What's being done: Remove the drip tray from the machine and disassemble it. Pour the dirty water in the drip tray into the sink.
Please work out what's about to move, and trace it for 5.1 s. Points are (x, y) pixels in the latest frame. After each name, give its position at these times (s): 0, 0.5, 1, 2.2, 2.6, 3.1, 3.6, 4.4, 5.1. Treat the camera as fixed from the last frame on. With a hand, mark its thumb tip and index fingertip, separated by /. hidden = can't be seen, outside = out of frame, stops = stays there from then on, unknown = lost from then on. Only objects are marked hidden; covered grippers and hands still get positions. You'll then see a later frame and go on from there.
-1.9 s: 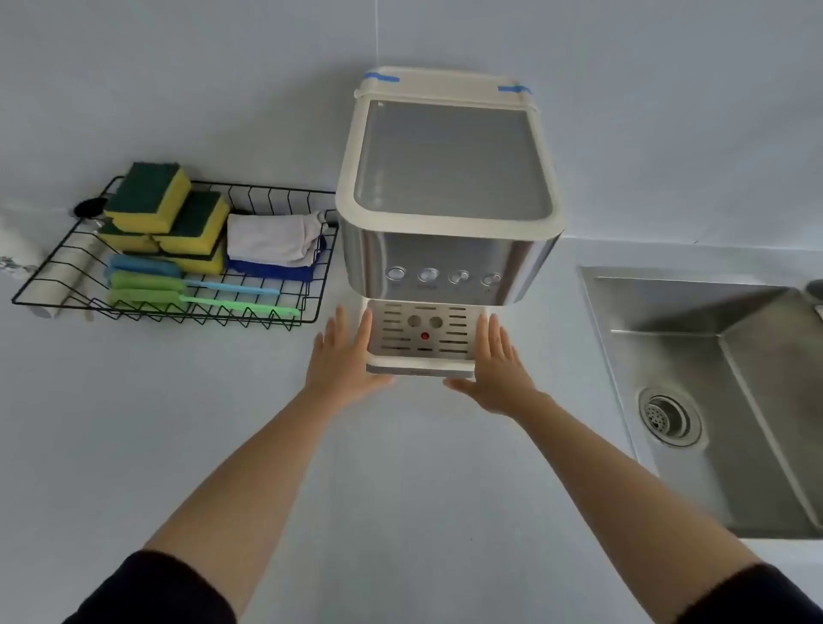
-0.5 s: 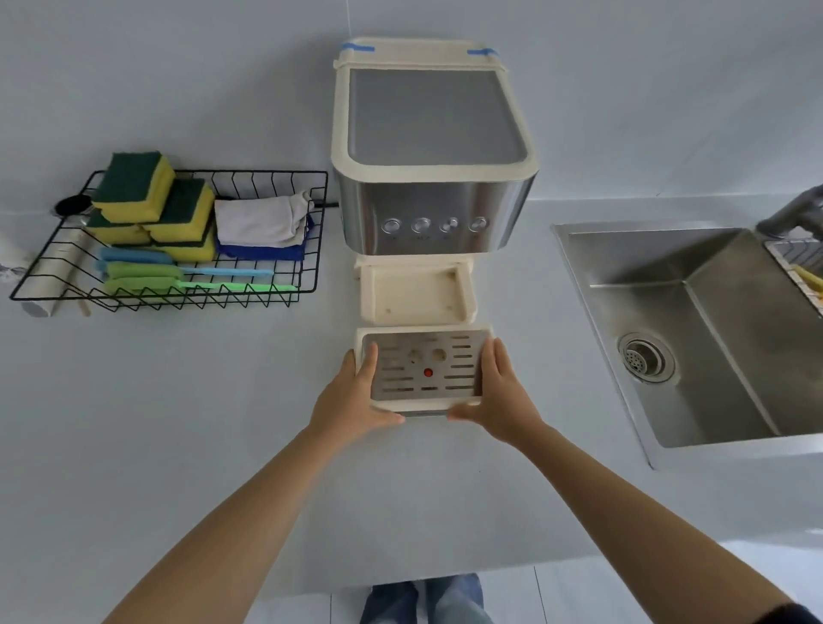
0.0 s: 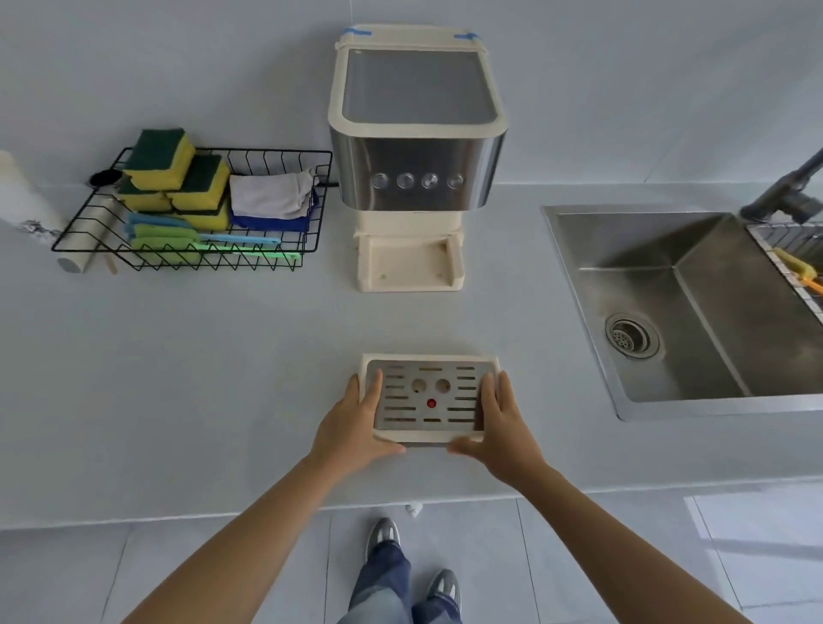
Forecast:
cream plastic drip tray with red float: (428, 400) (437, 418) (439, 423) (439, 423) (439, 423) (439, 423) (439, 423) (441, 414) (507, 371)
slotted metal drip tray grate: (428, 395) (438, 415) (438, 414) (530, 334) (532, 322) (522, 325) (524, 318) stops
left hand: (407, 445)/(377, 363) (412, 465)/(384, 383) (429, 460)/(428, 393) (514, 361)/(509, 325) (522, 347)/(514, 318) (510, 346)/(509, 306) (456, 339)/(432, 284) (381, 400)/(360, 373) (452, 339)/(434, 310)
right hand: (446, 441)/(483, 365) (454, 462)/(491, 387) (456, 458)/(451, 395) (543, 367)/(535, 327) (548, 349)/(537, 318) (537, 347)/(527, 300) (525, 369)/(546, 303) (497, 395)/(514, 369) (576, 373)/(575, 346)

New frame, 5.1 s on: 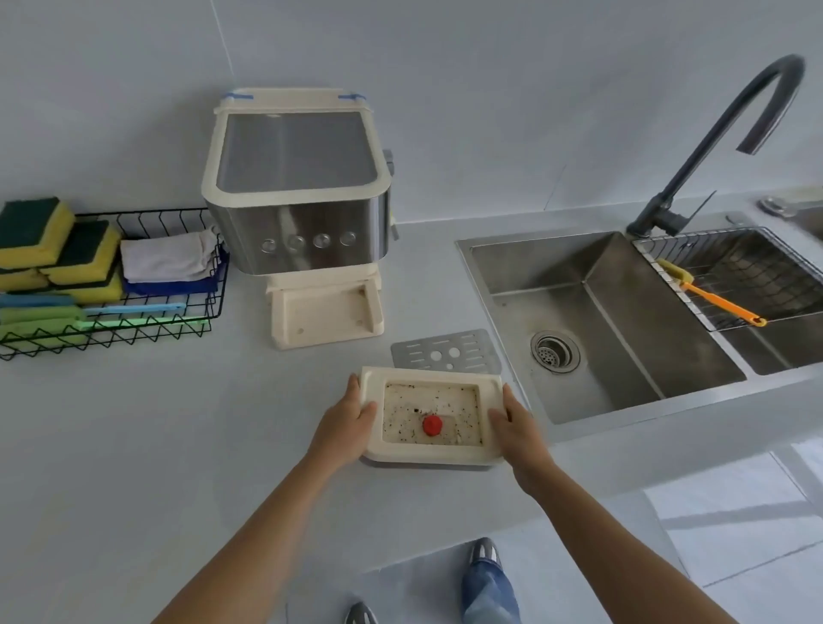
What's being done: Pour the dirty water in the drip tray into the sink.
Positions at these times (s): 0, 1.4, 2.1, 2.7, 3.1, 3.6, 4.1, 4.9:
cream plastic drip tray with red float: (432, 417) (632, 287) (608, 278) (593, 279) (596, 287) (609, 259) (607, 290) (628, 290)
left hand: (370, 396)/(351, 366) (638, 313)/(600, 259) (606, 288)/(590, 244) (604, 252)/(560, 232) (606, 247)/(574, 249) (624, 223)/(577, 214) (614, 260)/(580, 263) (615, 268)/(572, 265)
right hand: (495, 411)/(494, 382) (677, 319)/(662, 264) (653, 307)/(629, 267) (628, 299)/(611, 301) (633, 295)/(603, 304) (647, 276)/(617, 285) (647, 302)/(625, 312) (669, 300)/(670, 289)

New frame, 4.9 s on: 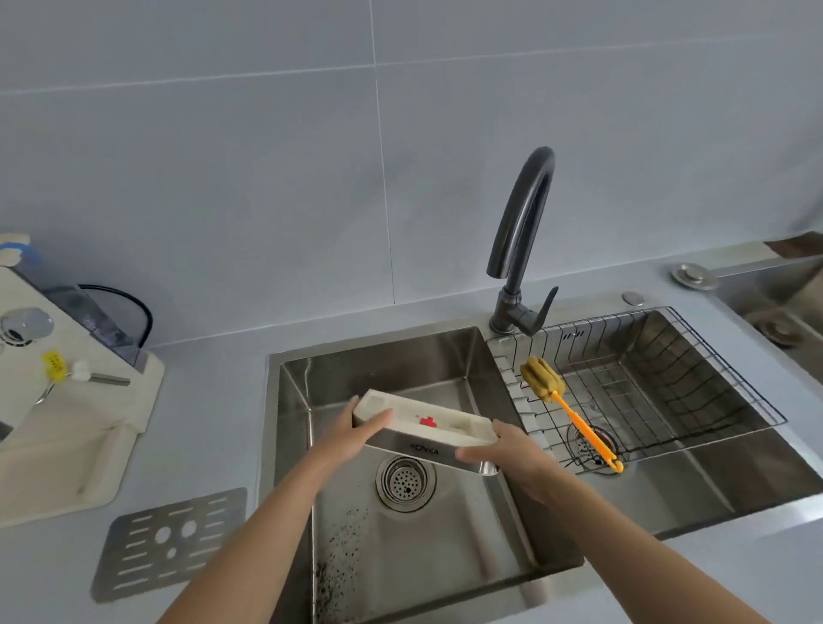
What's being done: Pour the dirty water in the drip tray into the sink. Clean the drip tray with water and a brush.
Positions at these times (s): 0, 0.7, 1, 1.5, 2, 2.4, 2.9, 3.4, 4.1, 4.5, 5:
cream plastic drip tray with red float: (427, 430) (448, 425) (440, 410) (440, 389) (442, 384) (449, 381) (452, 378) (452, 383) (449, 389) (437, 399) (439, 400)
sponge brush with orange handle: (571, 414) (571, 414) (571, 414) (571, 414) (571, 414) (571, 414) (571, 414) (571, 414) (570, 416) (602, 406) (557, 388)
left hand: (392, 409)/(369, 393) (376, 420)/(391, 432) (374, 403)/(391, 420) (374, 373)/(381, 390) (375, 368)/(384, 384) (381, 366)/(392, 383) (386, 362)/(399, 379) (387, 366)/(400, 380) (386, 372)/(396, 387) (371, 382)/(386, 396) (373, 381)/(386, 394)
right hand: (454, 458)/(458, 440) (494, 460)/(488, 366) (535, 302)/(535, 311) (531, 295)/(527, 310) (541, 310)/(537, 309) (541, 310)/(536, 306) (539, 305)/(535, 309) (541, 307)/(532, 309) (577, 430)/(576, 426) (615, 419)/(609, 426) (584, 407)/(561, 394)

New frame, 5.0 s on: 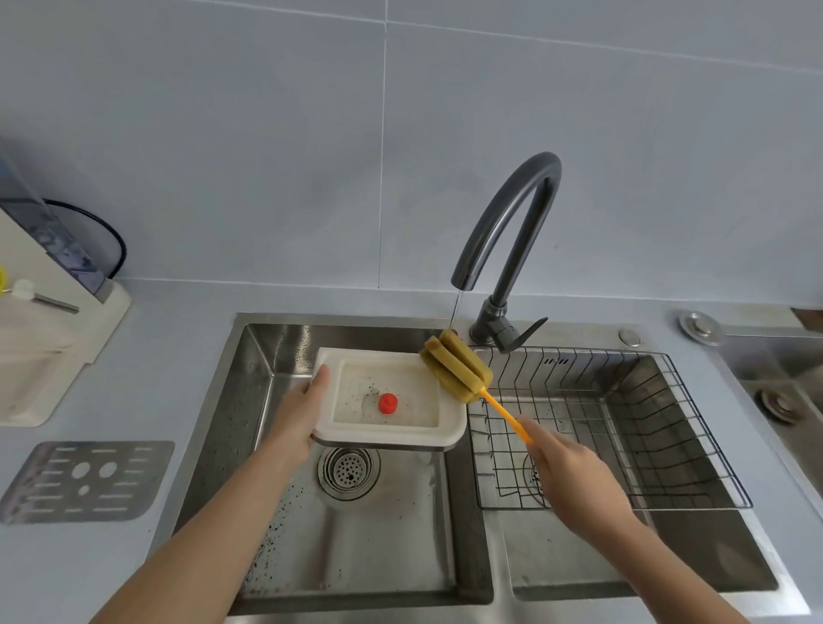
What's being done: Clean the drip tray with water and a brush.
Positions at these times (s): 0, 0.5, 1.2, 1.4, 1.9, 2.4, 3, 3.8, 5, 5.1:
cream plastic drip tray with red float: (388, 399) (412, 403) (467, 390) (469, 385) (474, 374) (459, 366) (439, 371) (491, 347) (462, 359) (455, 358)
sponge brush with orange handle: (508, 417) (527, 409) (502, 393) (518, 383) (494, 371) (475, 376) (489, 383) (512, 352) (502, 342) (499, 339)
left hand: (324, 365)/(335, 380) (349, 369)/(361, 383) (402, 345)/(411, 361) (404, 343)/(414, 361) (405, 333)/(415, 349) (389, 328)/(405, 338) (373, 329)/(383, 340) (418, 305)/(427, 314) (397, 314)/(407, 327) (391, 315)/(400, 327)
right hand: (530, 443)/(512, 423) (554, 440)/(535, 417) (535, 421)/(508, 376) (557, 404)/(528, 367) (551, 396)/(505, 357) (542, 384)/(481, 357) (553, 372)/(487, 355) (572, 380)/(521, 333) (559, 357)/(506, 318) (555, 352)/(504, 316)

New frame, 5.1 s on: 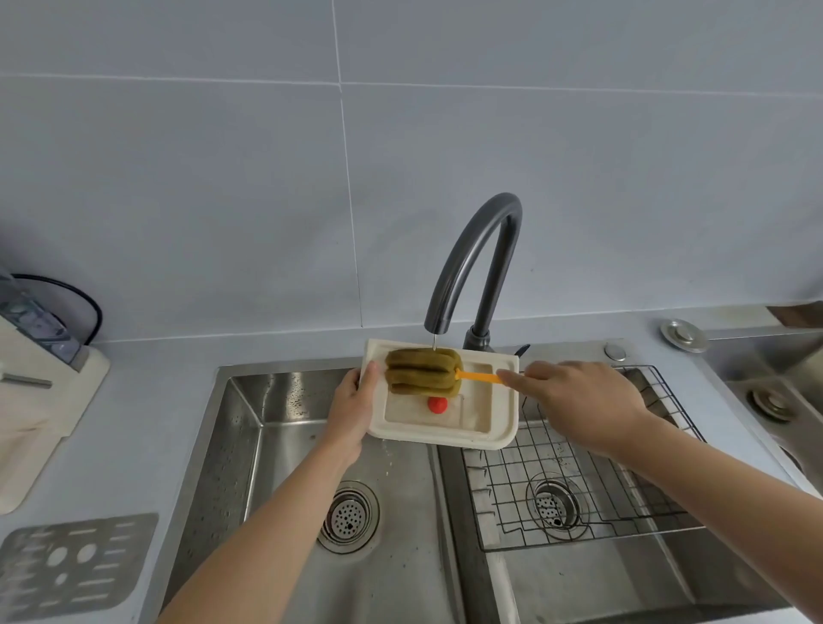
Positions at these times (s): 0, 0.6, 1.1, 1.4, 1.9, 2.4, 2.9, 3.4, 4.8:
cream plastic drip tray with red float: (441, 396) (381, 389) (379, 396) (392, 393) (387, 384) (397, 393) (393, 382) (403, 385) (405, 411)
sponge brush with orange handle: (480, 377) (478, 396) (480, 428) (459, 397) (448, 418) (450, 383) (492, 404) (487, 433) (492, 409)
left hand: (373, 358)/(382, 369) (316, 362)/(320, 364) (313, 367)/(316, 367) (326, 361)/(330, 361) (321, 356)/(325, 360) (328, 358)/(336, 366) (332, 354)/(330, 352) (345, 352)/(343, 349) (351, 357)/(355, 368)
right hand: (537, 384)/(483, 352) (526, 407)/(483, 369) (535, 421)/(486, 407) (527, 405)/(470, 374) (506, 435)/(452, 398) (511, 383)/(457, 356) (541, 423)/(502, 386) (544, 449)/(494, 411) (581, 482)/(531, 430)

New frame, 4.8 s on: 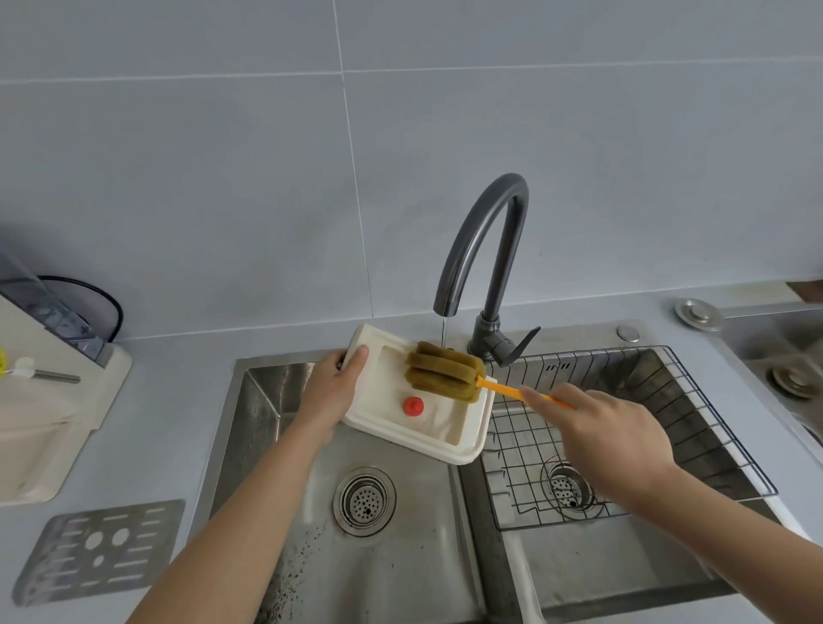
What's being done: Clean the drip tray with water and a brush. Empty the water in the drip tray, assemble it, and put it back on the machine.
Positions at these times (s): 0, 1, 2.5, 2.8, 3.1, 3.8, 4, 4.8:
cream plastic drip tray with red float: (417, 395) (374, 374) (400, 383) (403, 384) (400, 382) (402, 383) (404, 382) (369, 416)
sponge brush with orange handle: (502, 389) (510, 391) (517, 454) (519, 462) stops
left hand: (362, 344)/(365, 356) (307, 338)/(313, 342) (325, 358)/(336, 368) (329, 358)/(342, 368) (329, 356)/(342, 369) (330, 356)/(344, 370) (332, 355)/(346, 370) (298, 393)/(317, 410)
right hand: (592, 459)/(542, 410) (545, 401)/(517, 372) (528, 474)/(520, 472) (518, 420)/(538, 421) (566, 315)/(537, 350) (518, 312)/(518, 347) (540, 280)/(509, 328) (399, 471)/(417, 376)

